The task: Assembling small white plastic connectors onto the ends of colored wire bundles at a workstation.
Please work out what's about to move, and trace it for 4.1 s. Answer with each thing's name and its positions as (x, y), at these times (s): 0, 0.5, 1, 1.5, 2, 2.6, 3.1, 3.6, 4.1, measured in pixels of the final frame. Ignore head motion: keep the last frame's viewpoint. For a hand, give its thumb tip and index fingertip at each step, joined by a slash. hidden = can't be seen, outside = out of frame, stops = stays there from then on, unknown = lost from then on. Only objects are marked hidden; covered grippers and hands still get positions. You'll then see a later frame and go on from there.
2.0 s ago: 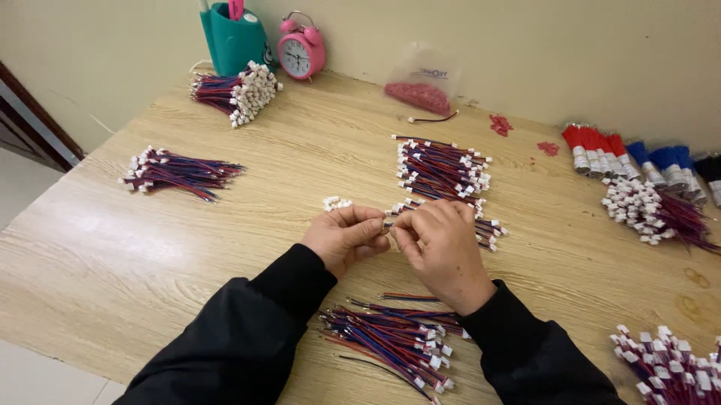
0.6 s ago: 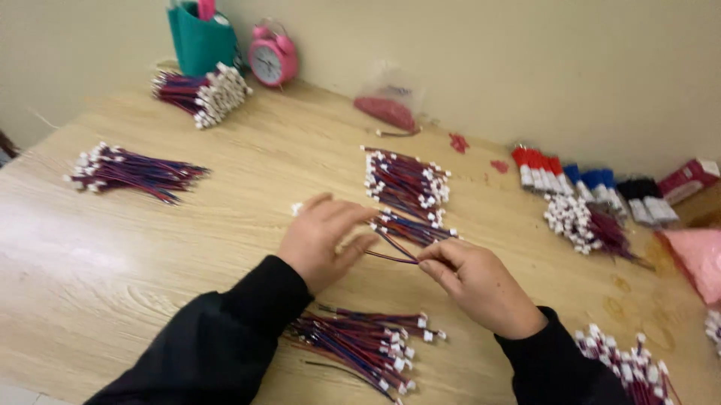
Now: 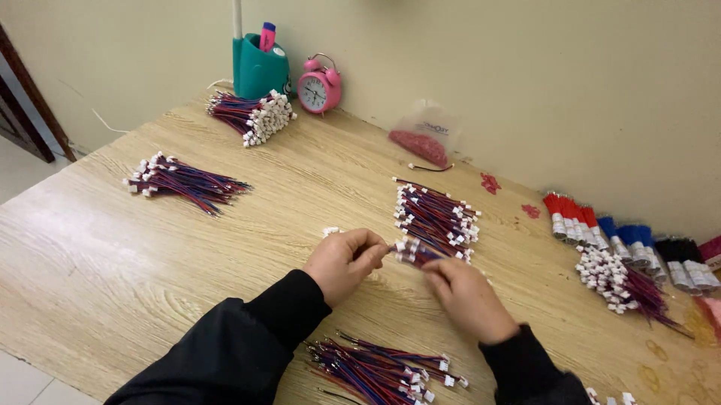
red, blue and black wire set: (406, 253) (404, 268) (391, 268) (396, 262) (393, 262) (391, 264) (392, 273) (390, 275) (393, 269)
left hand: (385, 250)/(385, 258) (388, 268)/(390, 270) (373, 263)/(375, 262) (374, 249)/(378, 247) (377, 254)/(379, 257) (384, 257)/(385, 258) (326, 227)/(330, 219) (351, 239)/(350, 233) (373, 250)/(375, 247)
right hand: (426, 277)/(422, 271) (415, 265)/(411, 262) (404, 265)/(403, 252) (406, 269)/(402, 275) (402, 266)/(397, 272) (394, 269)/(389, 271) (397, 277)/(395, 280) (396, 280)/(392, 283) (399, 275)/(396, 276)

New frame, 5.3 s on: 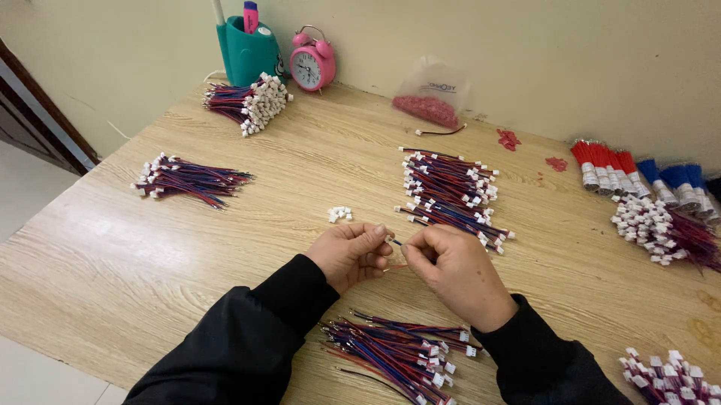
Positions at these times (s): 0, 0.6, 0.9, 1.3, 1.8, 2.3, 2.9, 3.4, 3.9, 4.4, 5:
left hand: (385, 227)/(385, 238) (384, 226)/(389, 237) (385, 228)/(390, 238) (389, 230)/(388, 240) (393, 237)/(390, 245) (393, 237)/(392, 243) (384, 226)/(383, 225) (383, 225)/(384, 223) (383, 225)/(385, 224) stops
right hand: (406, 249)/(408, 253) (408, 250)/(407, 255) (407, 250)/(407, 255) (409, 250)/(411, 255) (405, 252)/(406, 256) (403, 248)/(401, 252) (391, 258)/(388, 254) (400, 248)/(402, 247) (401, 245)/(407, 245) (403, 242)/(410, 244) (401, 241)/(405, 245)

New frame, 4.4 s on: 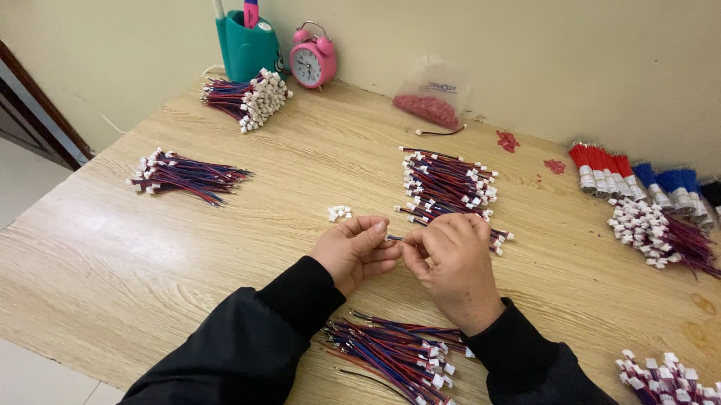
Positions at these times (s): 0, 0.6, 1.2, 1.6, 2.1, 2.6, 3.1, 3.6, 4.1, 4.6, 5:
red, blue and black wire set: (397, 239) (396, 241) (417, 234) (438, 246) (438, 246) (438, 246) (438, 246) hidden hidden hidden hidden
red, blue and black wire set: hidden hidden hidden (415, 329) (457, 298) (418, 262) (433, 251) (396, 240) (397, 237) stops
small white plastic connector: (386, 236) (388, 239) (400, 236) (402, 237) (402, 237) (402, 237) (402, 237) hidden hidden hidden hidden
left hand: (385, 224)/(386, 224) (388, 228)/(388, 226) (390, 225)/(389, 219) (396, 239)/(398, 229) (397, 232)/(399, 219) (425, 281)/(422, 251) (385, 241)/(384, 249) (390, 240)/(387, 248) (390, 234)/(389, 237) (391, 233)/(391, 234) (390, 235)/(392, 230)
right hand: (403, 242)/(411, 245) (402, 241)/(406, 246) (417, 239)/(417, 232) (451, 337)/(451, 322) (468, 311)/(473, 288) (425, 276)/(429, 238) (463, 268)/(458, 239) (395, 244)/(400, 252) (402, 240)/(404, 250) (403, 239)/(398, 239) (403, 236)/(398, 238)

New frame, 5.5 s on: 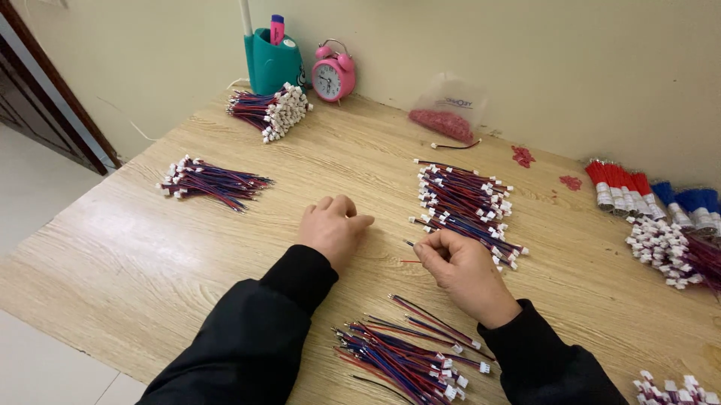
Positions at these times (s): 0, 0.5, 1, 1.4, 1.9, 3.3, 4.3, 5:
left hand: (362, 229)/(369, 222) (361, 230)/(364, 229) (387, 240)/(390, 231) (394, 241)/(402, 236) (394, 243)/(404, 239) (395, 245)/(403, 243) stops

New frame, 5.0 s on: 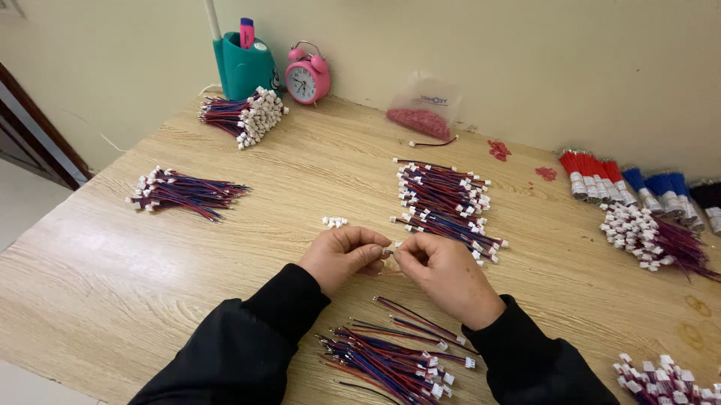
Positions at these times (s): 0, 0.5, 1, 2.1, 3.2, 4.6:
left hand: (380, 249)/(384, 242) (383, 251)/(388, 244) (385, 250)/(390, 243) (382, 245)/(387, 240) (378, 234)/(382, 233) (378, 240)/(384, 238)
right hand: (398, 255)/(397, 258) (398, 256)/(396, 261) (398, 254)/(396, 259) (400, 254)/(397, 257) (393, 248)/(392, 245) (395, 247)/(400, 256)

